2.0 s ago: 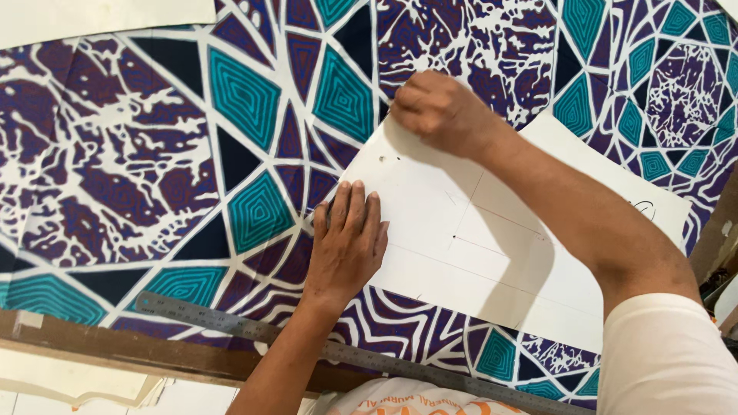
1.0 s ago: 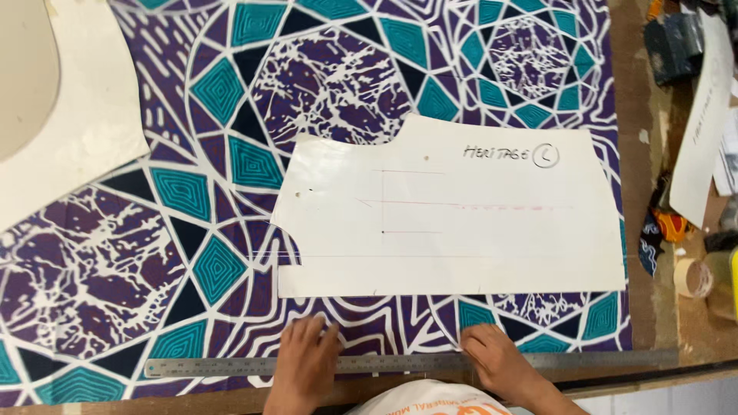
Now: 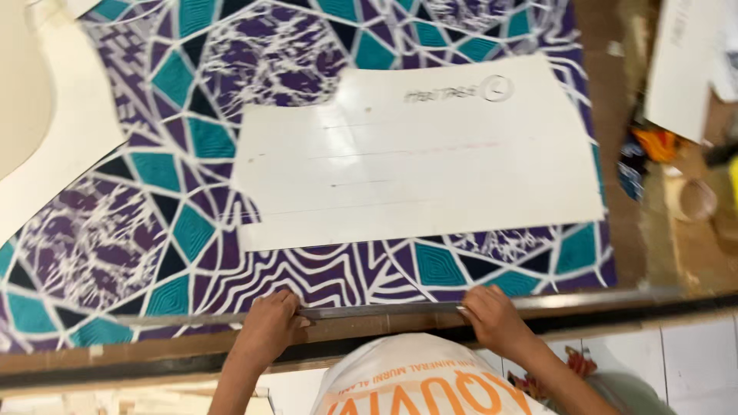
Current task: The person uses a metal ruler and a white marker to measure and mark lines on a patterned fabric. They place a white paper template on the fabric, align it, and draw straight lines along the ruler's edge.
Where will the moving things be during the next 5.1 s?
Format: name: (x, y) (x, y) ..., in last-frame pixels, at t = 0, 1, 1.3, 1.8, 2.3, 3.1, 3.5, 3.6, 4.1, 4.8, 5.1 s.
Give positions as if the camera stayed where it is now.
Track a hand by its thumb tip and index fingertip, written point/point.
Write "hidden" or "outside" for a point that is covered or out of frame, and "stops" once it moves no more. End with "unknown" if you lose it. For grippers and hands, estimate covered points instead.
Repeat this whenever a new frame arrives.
long metal ruler: (386, 310) (344, 202) (295, 195) stops
small white chalk marker: (461, 309) (409, 177) (287, 130) (239, 130) (212, 115) (249, 129) (305, 115) (306, 108) (300, 118) (314, 93) (314, 92)
left hand: (303, 321)/(293, 313) (254, 149)/(244, 133) (250, 160)/(239, 141) (244, 161)/(234, 139) (245, 160)/(235, 137) (252, 161)/(244, 137) (249, 161)/(243, 137) (250, 163)/(248, 139) (312, 154)/(314, 129) (306, 149)/(308, 127) (305, 148)/(306, 125)
right hand: (460, 308)/(466, 307) (411, 180)/(412, 175) (294, 133)/(288, 127) (246, 130)/(244, 130) (217, 113)/(217, 113) (262, 133)/(263, 135) (322, 119)/(310, 117) (321, 103)/(310, 105) (308, 120)/(305, 117) (324, 106)/(319, 104) (321, 101)/(319, 99)

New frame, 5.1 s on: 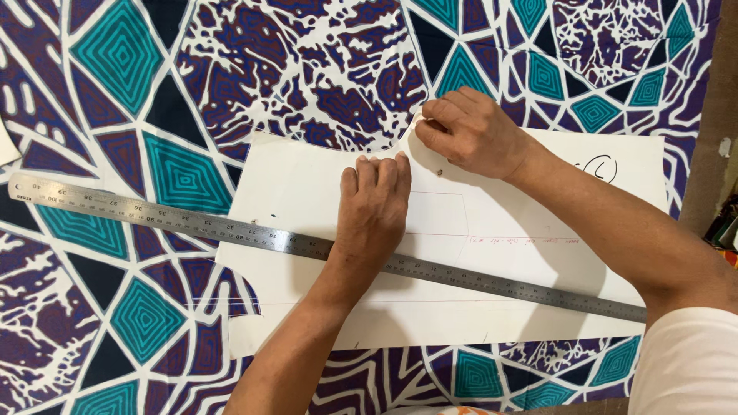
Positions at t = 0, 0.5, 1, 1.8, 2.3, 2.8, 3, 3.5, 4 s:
long metal ruler: (346, 254) (346, 254) (346, 254) (335, 251) (317, 244) (312, 246) (316, 246) (360, 256) (464, 255)
small white chalk marker: (419, 113) (404, 131) (461, 64) (408, 269) (378, 264) (375, 267) (375, 268) (508, 277) (539, 273)
left hand: (386, 184)/(396, 155) (384, 183)/(396, 154) (379, 189)/(397, 160) (361, 262)/(364, 236) (361, 255)/(360, 234) (362, 254)/(361, 236) (362, 256)/(361, 238) (347, 250)/(359, 241) (381, 230)/(381, 223)
right hand: (423, 129)/(424, 127) (414, 139)/(413, 135) (480, 75)/(476, 75) (421, 271)/(414, 265) (391, 270)/(384, 264) (386, 274)/(376, 269) (394, 271)/(384, 267) (517, 278)/(519, 278) (543, 275)/(551, 276)

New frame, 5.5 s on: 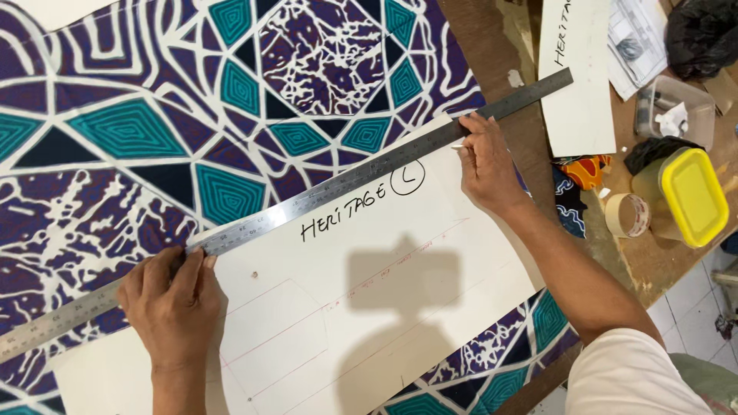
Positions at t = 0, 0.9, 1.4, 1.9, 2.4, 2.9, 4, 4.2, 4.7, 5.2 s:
long metal ruler: (288, 210) (283, 206) (258, 211) (277, 210) (287, 201) (271, 203) (251, 220) (255, 219) (263, 210) (277, 199)
small white chalk marker: (458, 145) (456, 141) (450, 136) (454, 142) (453, 146) (444, 142) (171, 242) (197, 233) (386, 130) hidden
left hand: (208, 260)/(198, 256) (200, 257)/(194, 255) (179, 266)/(168, 261) (193, 261)/(189, 256) (226, 264)/(216, 238) (241, 253)/(224, 232) (241, 265)/(228, 250) (235, 266)/(216, 242) (229, 262)/(214, 235) (225, 255)/(215, 230)
right hand: (460, 149)/(464, 146) (465, 138)/(459, 123) (450, 139)/(459, 140) (467, 140)/(459, 123) (455, 150)/(457, 129) (449, 146)/(452, 140) (200, 251)/(194, 249) (221, 234)/(224, 234) (401, 143)/(391, 145) (501, 97)/(488, 98)

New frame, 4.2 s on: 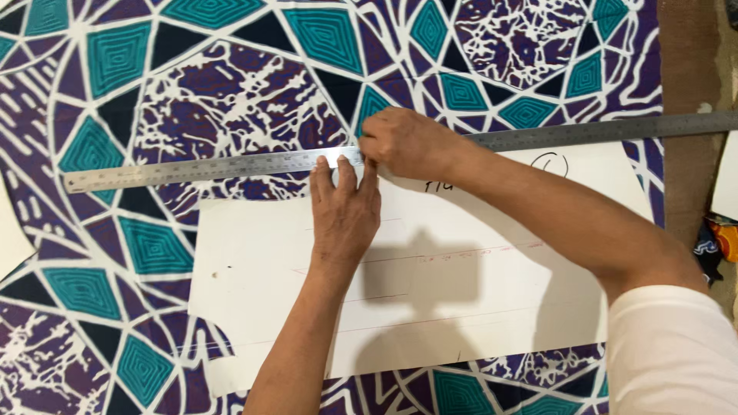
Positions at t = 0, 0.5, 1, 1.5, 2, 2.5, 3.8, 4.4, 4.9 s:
long metal ruler: (409, 150) (423, 143) (437, 141) (430, 144) (447, 162) (412, 226) (421, 236) (416, 313) (396, 292)
small white chalk marker: (359, 143) (557, 116) hidden hidden hidden hidden (553, 198) (530, 270) (558, 238)
left hand: (373, 185)/(369, 157) (372, 178)/(372, 149) (369, 173)/(369, 148) (339, 155)/(350, 134) (334, 160)/(332, 158) (311, 229)/(305, 225) (322, 244)/(315, 243) (297, 305)/(289, 301) (302, 270)/(291, 260)
right hand: (376, 152)/(379, 153) (567, 132)/(555, 131) (689, 126)/(671, 123) (625, 153)/(623, 153) (654, 173)/(648, 172) (626, 224)/(616, 223) (558, 203)/(563, 200) (527, 287)/(531, 283) (545, 258)/(545, 264)

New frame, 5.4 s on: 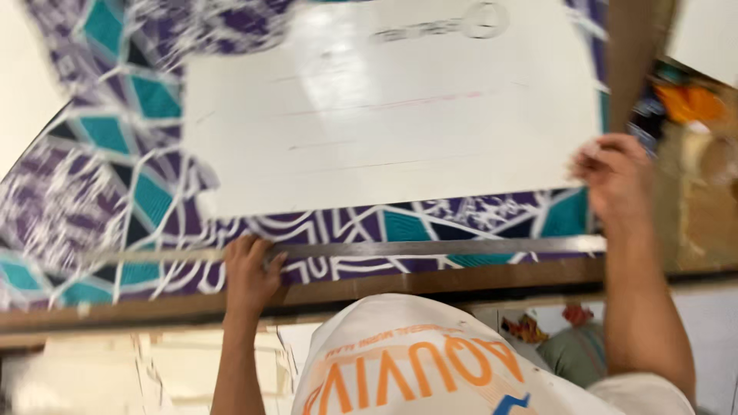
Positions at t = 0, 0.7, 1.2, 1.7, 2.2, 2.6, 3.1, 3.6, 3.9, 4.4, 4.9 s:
long metal ruler: (357, 249) (305, 266) stops
white paper template marked Heritage L: (392, 104) (392, 104) (393, 94) (392, 101) (426, 109) (474, 96) (451, 102) (384, 114) (332, 116) (330, 145) (419, 139)
small white chalk marker: (590, 151) (505, 165) (504, 157) (500, 163) hidden hidden hidden hidden hidden hidden hidden
left hand: (283, 254)/(272, 243) (216, 212)/(197, 208) (235, 202)/(218, 206) (230, 198)/(229, 196) (284, 184)/(275, 180) (437, 256)/(444, 235) (414, 233)/(408, 202) (314, 196)/(317, 203) (308, 188)/(308, 177) (270, 201)/(257, 195) (256, 215)/(257, 193)
right hand: (595, 148)/(601, 141) (509, 161)/(507, 159) (503, 154)/(500, 155) (499, 157)/(497, 159) (486, 167)/(483, 168) (477, 169)/(466, 164) (471, 181)/(469, 180) (477, 178)/(476, 179) (508, 167)/(506, 167) (618, 162)/(612, 178) (705, 96)/(691, 66)

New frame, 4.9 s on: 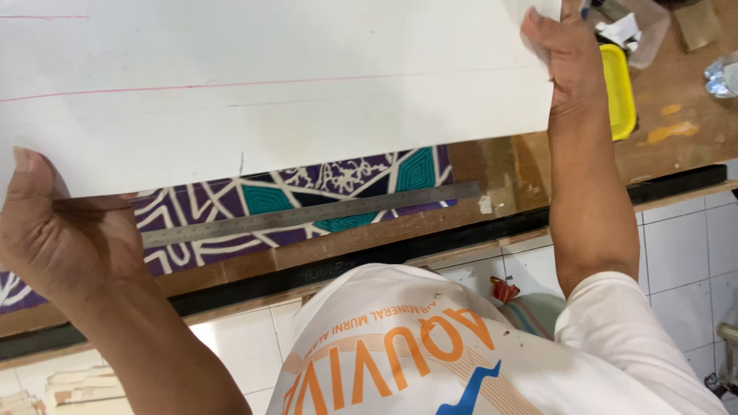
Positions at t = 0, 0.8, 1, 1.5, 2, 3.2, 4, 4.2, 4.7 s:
long metal ruler: (196, 232) (196, 232) (196, 232) (177, 211) (192, 213) (166, 226) (177, 230) (180, 229) (184, 248)
white paper template marked Heritage L: (277, 75) outside outside outside outside stops
left hand: (47, 165)/(51, 140) (194, 187)/(180, 167) (208, 234)/(196, 220) (228, 233)/(214, 219) (223, 235)/(207, 220) (226, 245)/(207, 230) (231, 247)/(211, 231) (228, 245)/(202, 233) (220, 252)/(197, 242)
right hand: (543, 20)/outside outside outside (673, 25)/(651, 12) (568, 94)/(576, 91) (354, 216)/(359, 202) (360, 228)/(367, 214) (361, 237)/(364, 214) (377, 236)/(380, 220)

